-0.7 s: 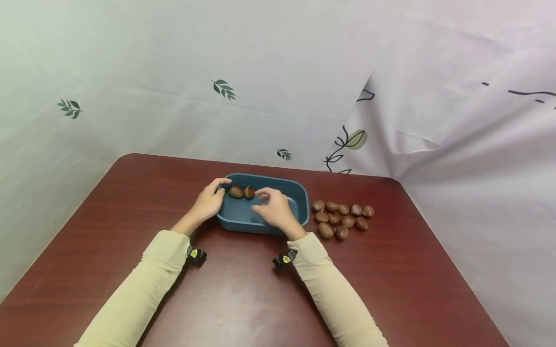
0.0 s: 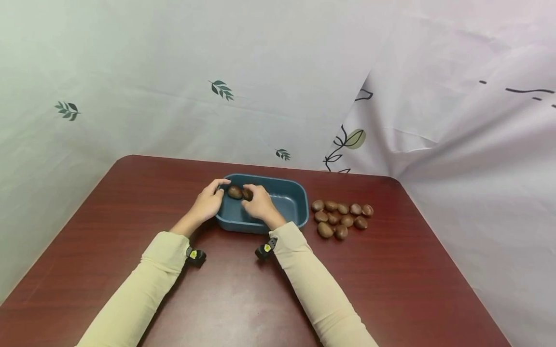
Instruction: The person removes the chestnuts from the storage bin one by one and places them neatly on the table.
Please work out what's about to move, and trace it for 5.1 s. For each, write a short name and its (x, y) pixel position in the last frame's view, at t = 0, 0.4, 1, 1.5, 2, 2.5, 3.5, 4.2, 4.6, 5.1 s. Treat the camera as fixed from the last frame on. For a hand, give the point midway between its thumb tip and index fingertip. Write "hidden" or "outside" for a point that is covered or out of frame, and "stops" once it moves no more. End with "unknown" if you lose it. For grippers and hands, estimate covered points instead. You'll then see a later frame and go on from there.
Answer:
brown chestnut: (247, 194) (247, 197) (247, 200) (276, 196) (334, 210) (363, 227) (355, 235) stops
right hand: (237, 194) (236, 199) (234, 205) (264, 198) (323, 207) (354, 225) (352, 237) (353, 237) (355, 238) (333, 217)

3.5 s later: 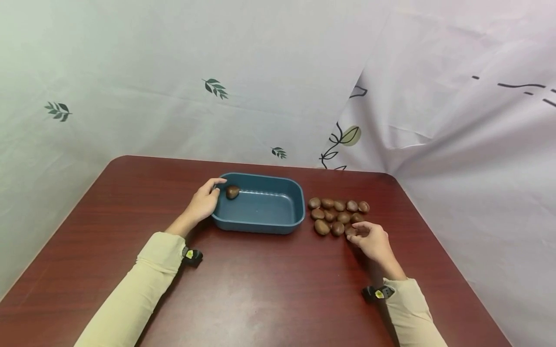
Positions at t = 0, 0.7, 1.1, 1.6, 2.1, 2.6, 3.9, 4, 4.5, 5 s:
brown chestnut: (232, 192) (232, 192) (232, 192) (232, 192) (232, 192) (232, 192) (237, 194) (242, 192) (310, 195) (361, 215)
right hand: (348, 234) (349, 234) (351, 235) (329, 215) (262, 201) (228, 195) (224, 196) (230, 194) (299, 195) (353, 215)

